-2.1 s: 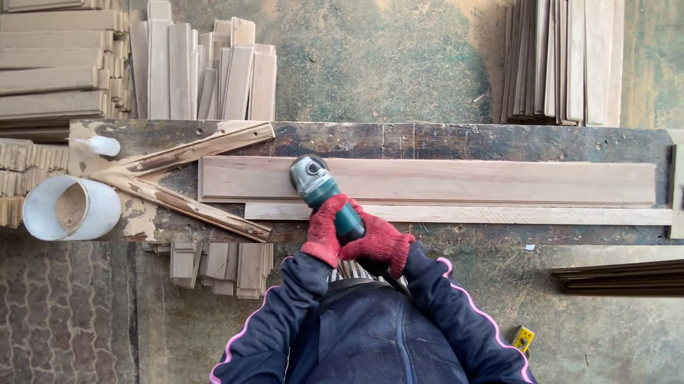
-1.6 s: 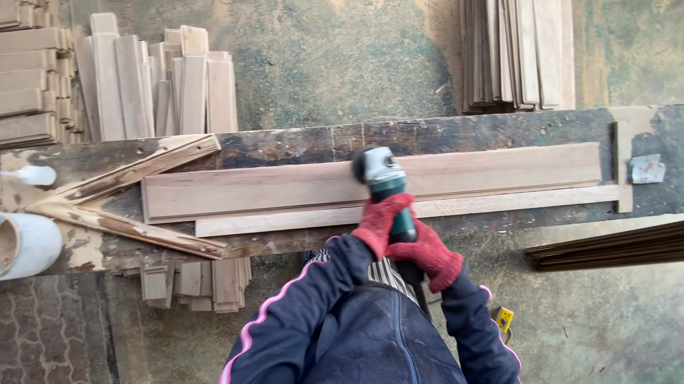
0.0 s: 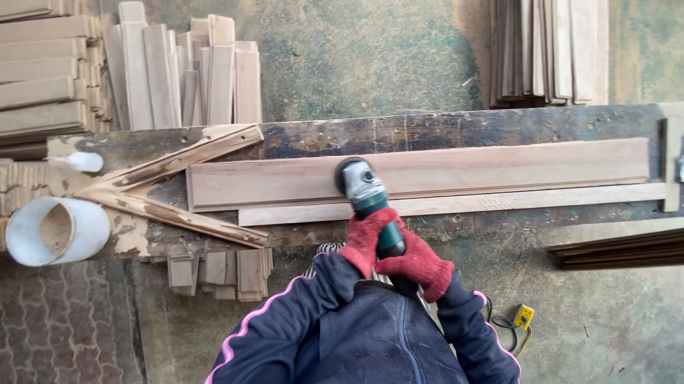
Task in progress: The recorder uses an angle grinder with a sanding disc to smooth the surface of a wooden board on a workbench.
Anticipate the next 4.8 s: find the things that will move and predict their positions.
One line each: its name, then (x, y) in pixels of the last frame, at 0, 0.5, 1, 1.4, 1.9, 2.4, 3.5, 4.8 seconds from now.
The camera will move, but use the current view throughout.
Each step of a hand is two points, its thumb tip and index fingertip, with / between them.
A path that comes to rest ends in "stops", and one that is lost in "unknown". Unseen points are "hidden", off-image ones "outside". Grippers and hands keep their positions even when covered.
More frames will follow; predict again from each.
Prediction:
teal angle grinder with sanding disc: (374, 211) (434, 199) (442, 204) (471, 209) (421, 218) (526, 204) (507, 246) (374, 241)
left hand: (392, 211)/(383, 207) (453, 202)/(438, 194) (458, 211)/(442, 200) (336, 172)/(328, 153) (315, 170)/(314, 156) (319, 166)/(320, 152) (325, 173)/(330, 160) (329, 163)/(337, 146)
right hand: (368, 271)/(377, 244) (415, 252)/(426, 236) (422, 239)/(431, 227) (446, 234)/(460, 218) (397, 245)/(409, 225) (496, 218)/(510, 208) (480, 253)/(497, 242) (350, 266)/(370, 239)

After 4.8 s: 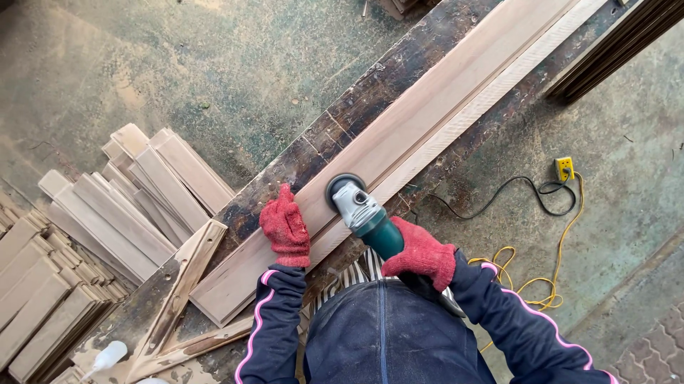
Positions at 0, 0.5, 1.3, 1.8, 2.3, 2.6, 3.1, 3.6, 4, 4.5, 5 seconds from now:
teal angle grinder with sanding disc: (381, 235) (425, 185) (424, 192) (375, 240) (403, 199) (367, 250) (387, 212) (337, 247) (335, 228) (348, 214) (352, 202)
left hand: (294, 207)/(288, 185) (292, 209)/(289, 185) (292, 209)/(291, 188) (287, 210)/(287, 190) (288, 205)/(288, 186) (267, 230)/(253, 218) (258, 239)/(247, 228) (240, 241)/(227, 228) (238, 241)/(227, 230) (240, 243)/(231, 232) (233, 246)/(228, 234)
right hand: (377, 276)/(378, 233) (405, 224)/(415, 189) (404, 230)/(415, 197) (370, 281)/(370, 238) (389, 237)/(394, 201) (364, 289)/(361, 247) (377, 258)/(381, 213) (334, 292)/(332, 247) (331, 273)/(329, 234) (337, 259)/(341, 217) (343, 248)/(344, 205)

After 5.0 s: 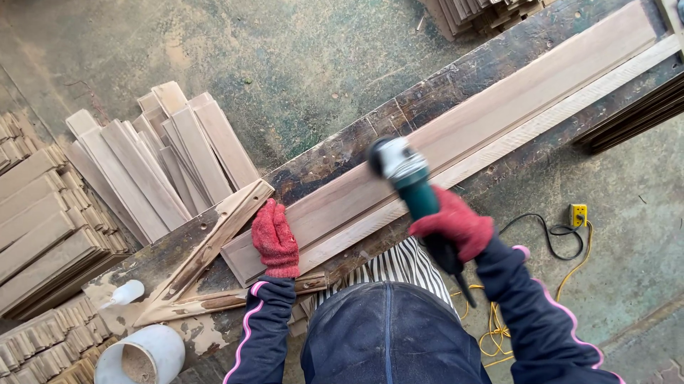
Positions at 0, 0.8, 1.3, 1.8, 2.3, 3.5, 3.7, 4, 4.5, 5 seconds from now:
teal angle grinder with sanding disc: (418, 198) (393, 222) (444, 204) (398, 229) (508, 156) (632, 87) (578, 124) (528, 155) outside (610, 119)
left hand: (282, 216)/(279, 203) (280, 216)/(283, 204) (281, 217)/(282, 204) (305, 209)/(295, 195) (301, 210)/(292, 196) (382, 157)/(374, 157) (381, 159)/(373, 159) (378, 162)/(371, 161) (381, 163)/(373, 164) (382, 166)/(374, 167)
right hand: (402, 240)/(405, 201) (382, 266)/(382, 226) (426, 243)/(432, 202) (393, 270)/(392, 229) (504, 186)/(495, 158) (612, 112)/(614, 94) (573, 162)/(559, 132) (533, 191)/(517, 159) (665, 94)/(671, 76) (604, 147)/(594, 121)

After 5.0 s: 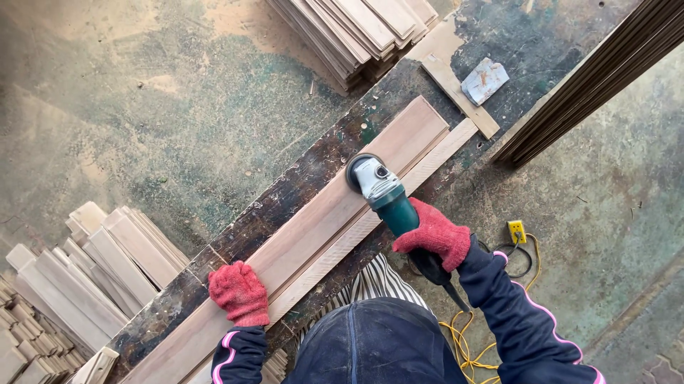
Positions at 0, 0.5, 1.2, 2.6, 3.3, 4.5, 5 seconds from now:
teal angle grinder with sanding disc: (399, 215) (464, 152) (424, 168) (454, 139) (334, 257) (359, 252) (330, 270)
right hand: (390, 250)/(393, 214) (446, 184)/(452, 155) (411, 206)/(417, 181) (440, 174)/(445, 148) (344, 295)/(334, 251) (352, 293)/(353, 252) (326, 315)/(324, 270)

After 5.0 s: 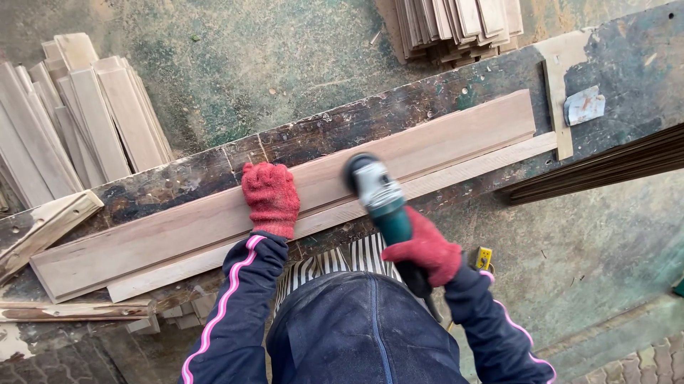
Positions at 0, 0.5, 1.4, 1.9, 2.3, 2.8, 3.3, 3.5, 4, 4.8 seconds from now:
teal angle grinder with sanding disc: (392, 224) (441, 217) (452, 202) (341, 240) (421, 191) (355, 234) (415, 204) (384, 220) (482, 193) (485, 219)
left hand: (294, 174)/(285, 177) (283, 188)/(268, 178) (274, 185)/(269, 173) (256, 194)/(251, 170) (256, 196)/(256, 173) (252, 195)/(255, 173) (260, 192)/(263, 175) (274, 183)/(268, 166) (275, 183)/(271, 175) (274, 186)/(271, 177)
right hand: (374, 264)/(379, 221) (420, 250)/(431, 218) (429, 227)/(440, 206) (334, 277)/(336, 234) (402, 218)/(411, 192) (344, 273)/(346, 233) (393, 233)/(406, 209) (368, 256)/(372, 218) (458, 222)/(461, 192) (466, 245)/(468, 212)

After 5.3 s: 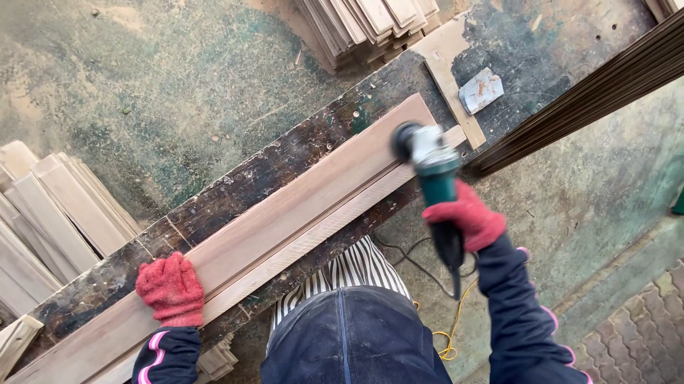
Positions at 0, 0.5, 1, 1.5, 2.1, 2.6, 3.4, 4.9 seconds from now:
teal angle grinder with sanding disc: (438, 189) (389, 216) (397, 186) (354, 211) (420, 158) (370, 212) (447, 157) (339, 223)
left hand: (190, 257)/(183, 251) (187, 259)/(181, 252) (185, 261)/(178, 253) (181, 262)/(173, 255) (182, 260)/(175, 253) (185, 257)/(180, 251) (187, 254)/(184, 250) (206, 259)/(190, 250)
right hand: (420, 221)/(426, 191) (373, 255)/(375, 213) (378, 224)/(383, 193) (343, 251)/(345, 211) (404, 191)/(408, 165) (355, 253)/(358, 213) (427, 183)/(432, 159) (326, 254)/(332, 228)

